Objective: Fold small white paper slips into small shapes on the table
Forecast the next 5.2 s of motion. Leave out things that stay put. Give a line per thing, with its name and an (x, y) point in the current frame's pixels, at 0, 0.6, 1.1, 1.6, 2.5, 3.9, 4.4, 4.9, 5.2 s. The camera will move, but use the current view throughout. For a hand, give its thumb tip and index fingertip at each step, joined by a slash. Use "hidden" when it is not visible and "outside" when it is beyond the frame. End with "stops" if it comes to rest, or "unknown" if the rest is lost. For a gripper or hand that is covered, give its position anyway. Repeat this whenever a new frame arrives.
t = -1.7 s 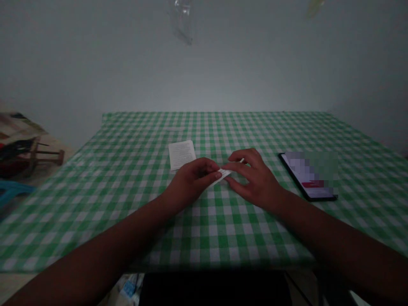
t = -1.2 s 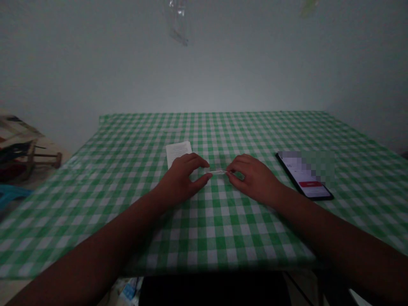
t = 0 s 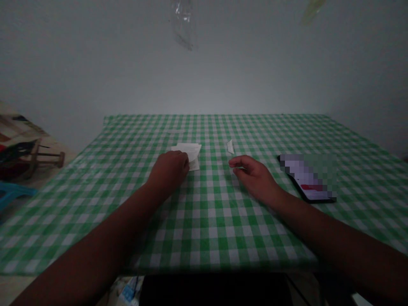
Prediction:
white printed paper slip: (188, 153) (217, 166) (220, 175) (216, 181) (222, 183) (220, 180) stops
left hand: (188, 163)/(187, 167) (209, 183)/(208, 185) (211, 192)/(218, 188) (214, 198)/(221, 190) (213, 200)/(223, 186) (202, 185)/(210, 184) stops
right hand: (235, 170)/(230, 165) (226, 182)/(219, 173) (237, 186)/(233, 189) (234, 188)/(228, 189) (234, 179)/(229, 180) (237, 198)/(215, 184) stops

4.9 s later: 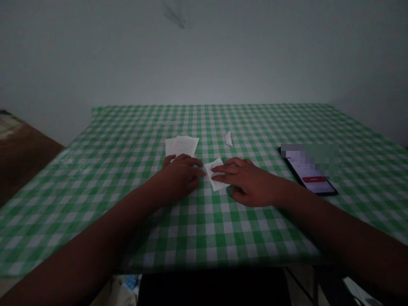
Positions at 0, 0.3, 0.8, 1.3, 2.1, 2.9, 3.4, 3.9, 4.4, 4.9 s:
left hand: (196, 180)/(206, 177) (197, 180)/(206, 178) (207, 184)/(208, 177) (210, 184)/(208, 177) (212, 184)/(211, 175) (212, 185)/(212, 176) (208, 181)/(208, 173) (203, 180)/(207, 172) stops
right hand: (235, 192)/(211, 179) (234, 191)/(211, 179) (234, 194)/(210, 179) (235, 194)/(211, 179) (235, 192)/(212, 179) (229, 188)/(213, 181) (220, 186)/(211, 177) stops

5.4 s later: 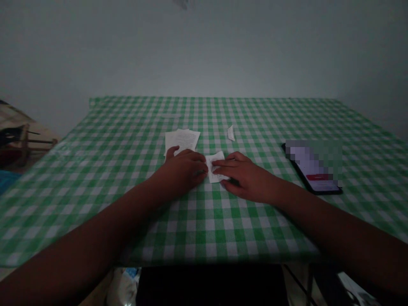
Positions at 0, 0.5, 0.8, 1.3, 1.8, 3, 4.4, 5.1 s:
left hand: (204, 174)/(206, 174) (204, 174)/(206, 174) (203, 171)/(205, 166) (202, 170)/(205, 164) (200, 170)/(205, 163) (211, 177)/(212, 165) stops
right hand: (223, 182)/(212, 174) (223, 182)/(212, 175) (223, 182)/(213, 176) (222, 182)/(212, 175) (223, 183)/(212, 175) (223, 174)/(215, 175) (227, 173)/(223, 174) (225, 161)/(218, 159)

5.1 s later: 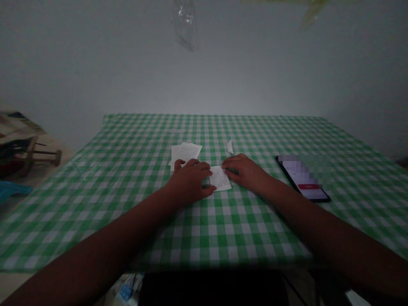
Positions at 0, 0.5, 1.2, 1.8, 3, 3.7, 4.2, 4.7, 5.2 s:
right hand: (225, 172)/(219, 170) (229, 181)/(220, 170) (234, 189)/(221, 171) (228, 179)/(228, 180) (230, 177)/(228, 178) (230, 174)/(228, 175) (228, 170)/(225, 167) (233, 190)/(222, 176) (230, 176)/(227, 170)

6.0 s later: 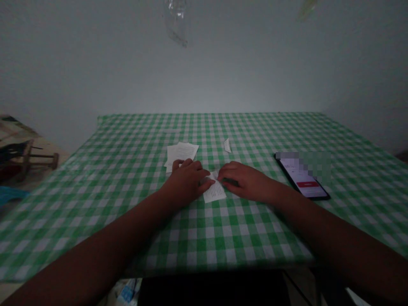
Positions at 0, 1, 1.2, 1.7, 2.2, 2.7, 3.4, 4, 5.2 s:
white printed paper slip: (214, 188) (215, 187) (213, 186) (214, 185) (215, 178) (217, 180) (216, 181) (219, 177) (216, 180)
left hand: (213, 181)/(211, 176) (210, 191)/(213, 186) (206, 186)/(214, 183) (209, 192)/(212, 186) (209, 190)/(213, 188) (213, 183)/(213, 184) (215, 184)/(211, 187) (208, 179)/(206, 182) (212, 177)/(212, 178)
right hand: (226, 183)/(219, 184) (228, 192)/(220, 195) (228, 200)/(217, 203) (224, 192)/(222, 186) (223, 185)/(221, 186) (219, 184)/(220, 183) (221, 181)/(220, 182) (232, 173)/(226, 163) (219, 179)/(220, 182)

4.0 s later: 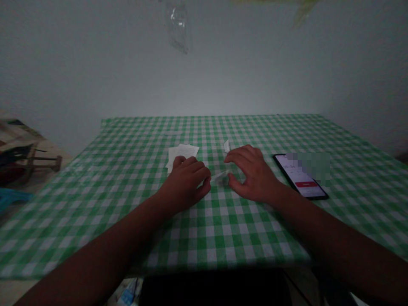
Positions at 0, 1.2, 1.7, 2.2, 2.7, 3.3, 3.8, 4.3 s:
white printed paper slip: (218, 178) (215, 180) (213, 173) (211, 166) (216, 176) (223, 183) (222, 184) (222, 187)
left hand: (207, 179)/(206, 182) (211, 177)/(211, 179) (189, 164)/(189, 165) (212, 177)/(213, 174) (216, 183)/(214, 182) (215, 180)/(221, 176) (216, 180)/(217, 178) (215, 180)/(217, 178)
right hand: (230, 174)/(225, 164) (218, 180)/(219, 183) (229, 168)/(230, 170) (223, 178)/(222, 178) (224, 177)/(221, 177) (220, 178)/(224, 179) (220, 179)/(221, 178) (221, 177)/(221, 178)

